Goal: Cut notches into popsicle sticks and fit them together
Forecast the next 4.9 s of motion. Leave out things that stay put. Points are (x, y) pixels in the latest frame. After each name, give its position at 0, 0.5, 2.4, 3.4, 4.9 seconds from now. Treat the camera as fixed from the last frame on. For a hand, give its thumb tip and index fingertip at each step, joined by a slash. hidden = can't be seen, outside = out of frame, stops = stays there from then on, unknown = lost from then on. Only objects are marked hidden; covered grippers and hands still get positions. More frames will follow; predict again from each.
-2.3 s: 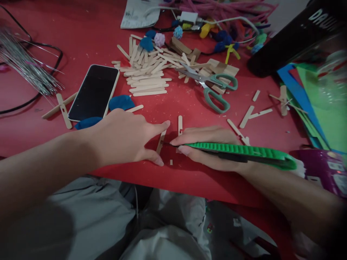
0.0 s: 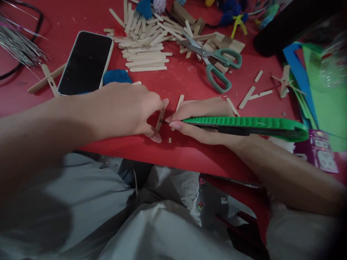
green utility knife: (240, 126) (240, 120) (240, 119) (244, 127) (240, 133)
right hand: (172, 124)/(171, 131) (172, 120)/(169, 124) (172, 120)/(170, 124) (177, 122)/(175, 126) (174, 126)/(173, 134)

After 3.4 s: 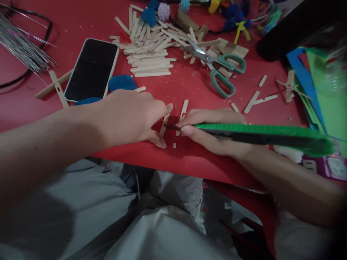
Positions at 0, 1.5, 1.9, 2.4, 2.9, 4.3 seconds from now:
green utility knife: (255, 135) (250, 142) (260, 137) (252, 134) (252, 122) (250, 114)
left hand: (166, 138)/(161, 117) (169, 140)/(167, 114) (167, 141)/(163, 115) (166, 139)/(164, 111) (166, 143)/(163, 112) (160, 143)/(164, 108)
right hand: (184, 128)/(181, 132) (181, 132)/(180, 140) (185, 128)/(181, 131) (186, 126)/(177, 127) (186, 120)/(192, 123) (215, 115)/(204, 114)

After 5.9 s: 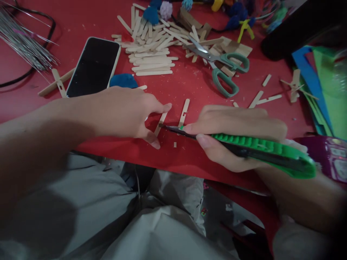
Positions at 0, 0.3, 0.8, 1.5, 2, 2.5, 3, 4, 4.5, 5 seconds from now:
green utility knife: (244, 147) (244, 145) (244, 143) (243, 147) (238, 144) (228, 136) (235, 140) (230, 147) (228, 148) (222, 161)
left hand: (160, 137)/(159, 112) (159, 142)/(163, 110) (160, 140)/(161, 111) (157, 139)/(157, 114) (155, 143)/(161, 114) (148, 139)/(160, 108) (144, 118)/(150, 100) (154, 117)/(140, 114) (156, 117)/(145, 108) (157, 118)/(145, 108)
right hand: (201, 137)/(190, 143) (201, 137)/(188, 143) (203, 135)/(187, 139) (203, 140)/(185, 144) (206, 139)/(190, 147) (200, 134)/(183, 132) (200, 137)/(186, 132) (195, 138)/(182, 132) (195, 140)/(181, 135) (191, 142)/(176, 144)

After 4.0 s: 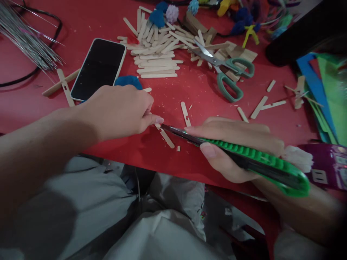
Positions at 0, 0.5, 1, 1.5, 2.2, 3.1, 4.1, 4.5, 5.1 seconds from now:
green utility knife: (239, 155) (237, 157) (231, 169) (236, 168) (232, 173) (236, 185) (225, 176) (229, 175) (227, 164)
left hand: (159, 120)/(144, 116) (160, 120)/(148, 110) (161, 121)/(149, 111) (161, 119)/(149, 107) (162, 120)/(147, 111) (161, 121)/(148, 114) (162, 120)/(148, 115) stops
right hand: (201, 143)/(188, 137) (202, 146)/(188, 141) (197, 148)/(182, 149) (200, 148)/(185, 149) (198, 152)/(183, 149) (205, 163)/(186, 158) (193, 153)/(181, 149) (195, 153)/(182, 151) (195, 146)/(180, 142)

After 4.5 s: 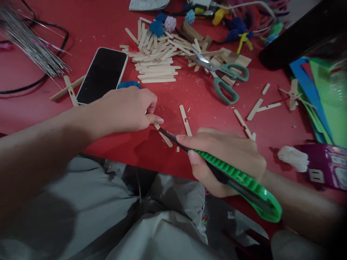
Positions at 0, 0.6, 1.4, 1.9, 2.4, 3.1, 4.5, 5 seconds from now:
green utility knife: (222, 170) (221, 161) (219, 159) (216, 163) (233, 139) (195, 124) (193, 113) (193, 113)
notched popsicle stick: (160, 131) (160, 131) (160, 131) (159, 130) (159, 129) (163, 121) (198, 135) (190, 142)
left hand: (161, 121)/(146, 117) (162, 123)/(146, 117) (162, 122)/(148, 118) (162, 121)/(146, 115) (159, 112)/(148, 111) (152, 122)/(141, 125) (187, 142)/(169, 151) (183, 148)/(164, 153)
right hand: (193, 153)/(180, 150) (193, 146)/(179, 142) (191, 147)/(177, 143) (191, 149)/(178, 145) (207, 126)/(194, 120) (195, 115)/(182, 106) (197, 141)/(195, 138) (191, 146)/(186, 146)

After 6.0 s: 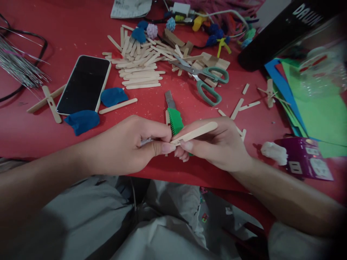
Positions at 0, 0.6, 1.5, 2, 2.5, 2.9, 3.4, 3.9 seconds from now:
notched popsicle stick: (178, 142) (178, 132) (180, 126) (178, 135) (178, 134) (180, 136) (184, 136) (186, 134)
left hand: (172, 145)/(157, 159) (176, 137)/(170, 147) (176, 132)/(163, 150) (172, 141)/(162, 155) (173, 142)/(158, 155) (172, 144)/(157, 158) (176, 145)/(162, 160) (177, 142)/(169, 155)
right hand: (179, 145)/(175, 140) (183, 134)/(177, 134) (181, 137)/(178, 139) (179, 141)/(176, 141) (180, 137)/(179, 138) (180, 139)/(179, 140) (187, 137)/(187, 139) (191, 135)/(190, 137)

